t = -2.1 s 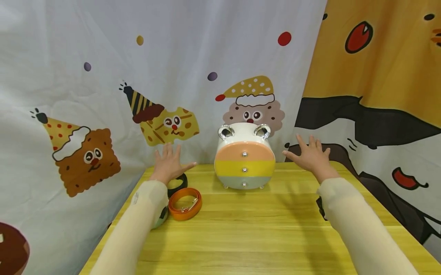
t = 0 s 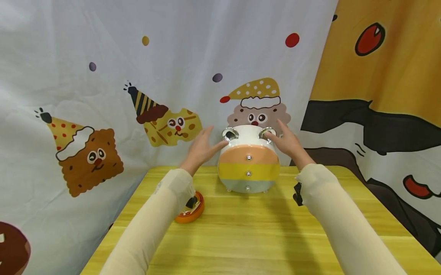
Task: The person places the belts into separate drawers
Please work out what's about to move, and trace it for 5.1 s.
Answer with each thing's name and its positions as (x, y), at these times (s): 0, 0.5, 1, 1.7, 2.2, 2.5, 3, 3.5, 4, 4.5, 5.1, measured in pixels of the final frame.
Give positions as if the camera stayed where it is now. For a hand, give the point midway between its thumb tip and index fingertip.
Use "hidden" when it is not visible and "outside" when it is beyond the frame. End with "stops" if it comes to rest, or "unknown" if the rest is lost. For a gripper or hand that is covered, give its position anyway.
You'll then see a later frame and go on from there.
left hand: (221, 132) (231, 135) (238, 143) (247, 153) (248, 156) (248, 157) (250, 159) (252, 159) (252, 159) (253, 162) (254, 168)

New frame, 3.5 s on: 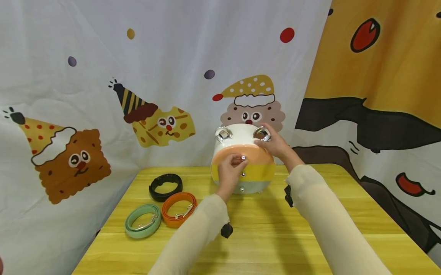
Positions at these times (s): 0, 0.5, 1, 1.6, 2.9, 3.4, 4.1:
orange drawer with silver knob: (244, 155) (244, 155) (244, 158) (245, 162) (245, 169) stops
left hand: (247, 160) (247, 159) (247, 163) (249, 169) (250, 178) (248, 180) (222, 177)

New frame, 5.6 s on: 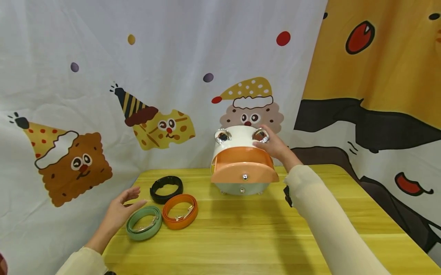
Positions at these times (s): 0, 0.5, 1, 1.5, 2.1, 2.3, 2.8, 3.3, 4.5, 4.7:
coiled green belt: (144, 223) (144, 223) (144, 223) (144, 223) (144, 223) (144, 223) (143, 223) (139, 211) (160, 179) (165, 175)
left hand: (142, 193) (134, 216) (134, 224) (136, 230) (137, 234) (137, 236) (135, 235) (132, 224) (152, 188) (157, 184)

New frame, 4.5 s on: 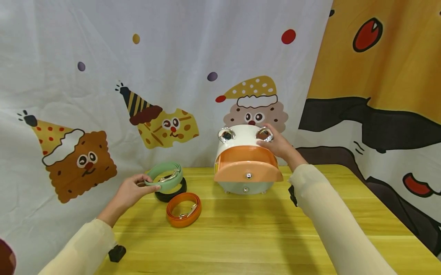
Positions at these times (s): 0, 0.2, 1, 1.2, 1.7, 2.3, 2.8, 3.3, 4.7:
coiled green belt: (164, 177) (169, 173) (193, 156) (200, 153) (219, 148) (235, 148) (242, 151) (246, 155) (246, 155)
left hand: (156, 187) (160, 183) (184, 165) (193, 161) (211, 155) (225, 153) (232, 155) (239, 156) (242, 158)

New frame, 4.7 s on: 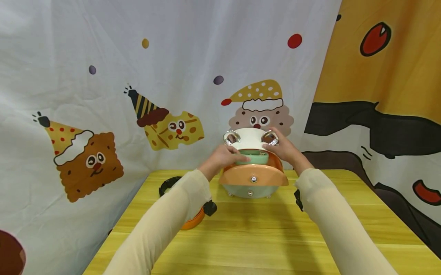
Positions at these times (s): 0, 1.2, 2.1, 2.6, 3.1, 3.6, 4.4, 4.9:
left hand: (247, 161) (241, 154) (237, 153) (239, 159) (243, 170) (248, 180) (253, 182) (256, 183)

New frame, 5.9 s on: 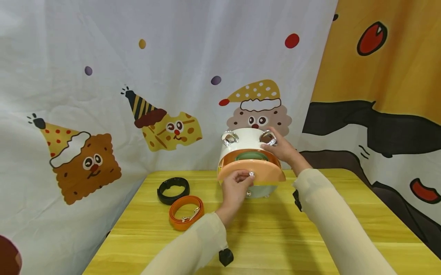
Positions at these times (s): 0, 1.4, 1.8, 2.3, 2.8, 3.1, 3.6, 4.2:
orange drawer with silver knob: (252, 170) (250, 167) (251, 166) (249, 163) (250, 160) stops
left hand: (254, 176) (254, 173) (254, 171) (253, 167) (252, 165) (252, 163) (252, 163) (248, 166)

